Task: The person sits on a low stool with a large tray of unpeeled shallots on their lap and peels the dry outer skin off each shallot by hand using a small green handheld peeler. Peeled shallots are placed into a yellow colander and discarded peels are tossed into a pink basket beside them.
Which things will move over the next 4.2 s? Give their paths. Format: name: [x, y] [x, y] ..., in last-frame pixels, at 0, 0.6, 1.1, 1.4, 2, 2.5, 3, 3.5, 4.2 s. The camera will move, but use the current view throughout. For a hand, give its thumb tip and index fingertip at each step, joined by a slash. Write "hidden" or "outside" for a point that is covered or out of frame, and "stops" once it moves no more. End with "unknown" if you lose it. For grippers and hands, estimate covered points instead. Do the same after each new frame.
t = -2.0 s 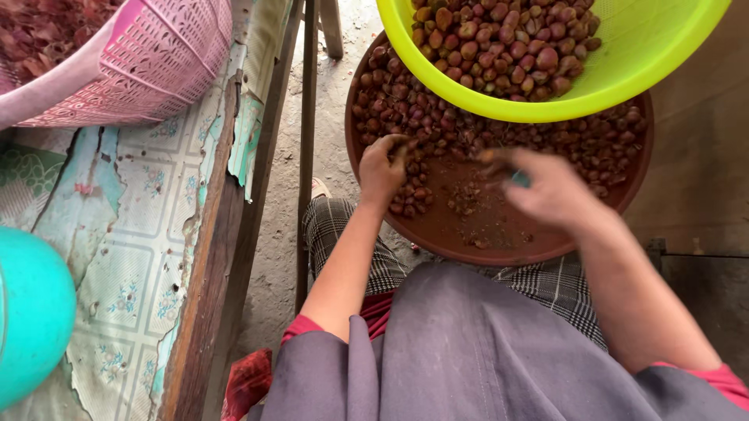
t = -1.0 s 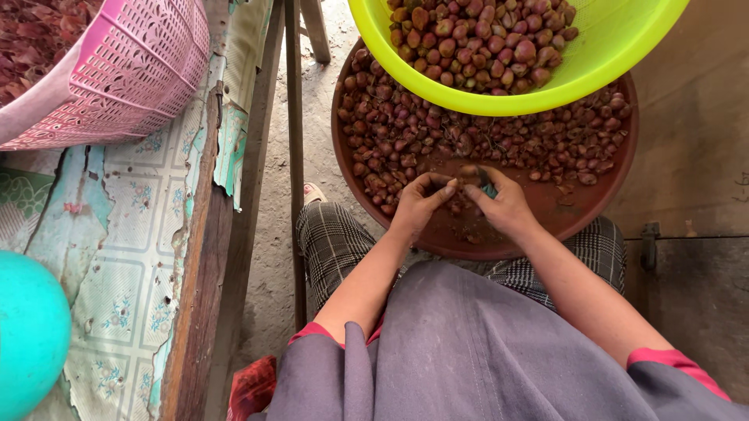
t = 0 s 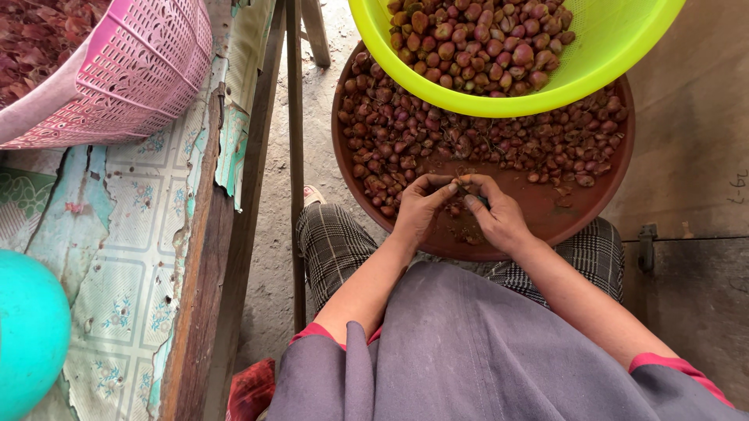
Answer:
small green peeler: [481, 201] [488, 214] [482, 204] [479, 208] [484, 218] [493, 195] [494, 206] [481, 207] [485, 213]
left hand: [450, 187]/[450, 180] [450, 189]/[450, 178] [452, 192]/[451, 182] [451, 193]/[451, 180] [452, 196]/[450, 183] [426, 188]/[427, 178] [464, 217]/[458, 204] [460, 203]/[455, 197] [460, 202]/[460, 205]
right hand: [468, 197]/[467, 178] [482, 192]/[475, 174] [475, 199]/[466, 183] [477, 194]/[466, 182] [478, 196]/[466, 184] [482, 196]/[478, 176] [474, 208]/[475, 200] [474, 207]/[470, 191] [464, 216]/[470, 200]

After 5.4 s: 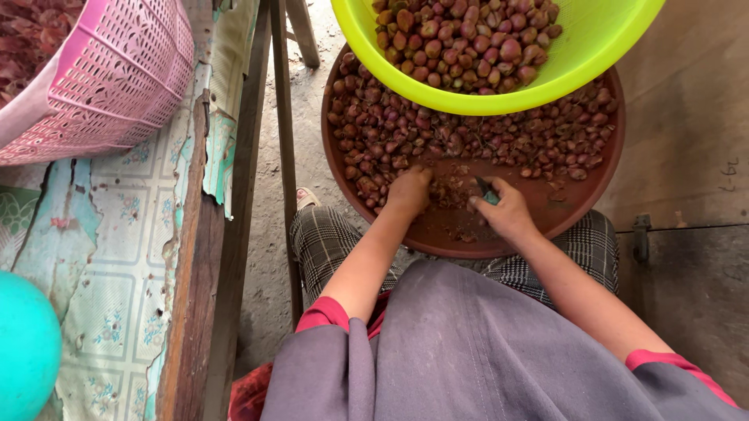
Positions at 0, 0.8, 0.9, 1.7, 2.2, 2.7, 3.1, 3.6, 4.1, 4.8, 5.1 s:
left hand: [430, 189]/[430, 176] [452, 189]/[458, 186] [453, 191]/[459, 186] [452, 188]/[455, 175] [454, 192]/[461, 186] [456, 201]/[456, 193] [456, 205]/[453, 189] [463, 206]/[461, 186] [461, 204]/[460, 190] [461, 196]/[466, 181] [455, 191]/[463, 186]

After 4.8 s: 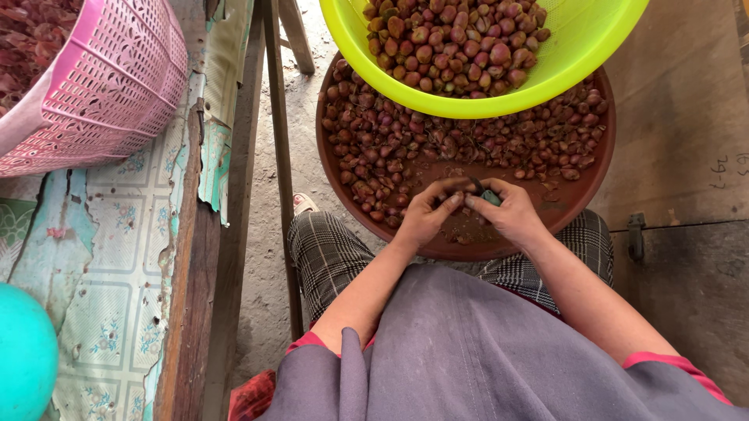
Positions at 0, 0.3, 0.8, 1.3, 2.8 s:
small green peeler: [490, 198] [490, 202] [495, 202] [503, 190] [473, 195]
left hand: [457, 199]/[462, 183] [451, 194]/[458, 189] [461, 202]/[459, 191] [457, 200]/[461, 191] [412, 199]/[417, 195]
right hand: [471, 200]/[469, 189] [469, 206]/[472, 190] [474, 198]/[476, 191] [482, 192]/[484, 175] [459, 199]/[460, 186]

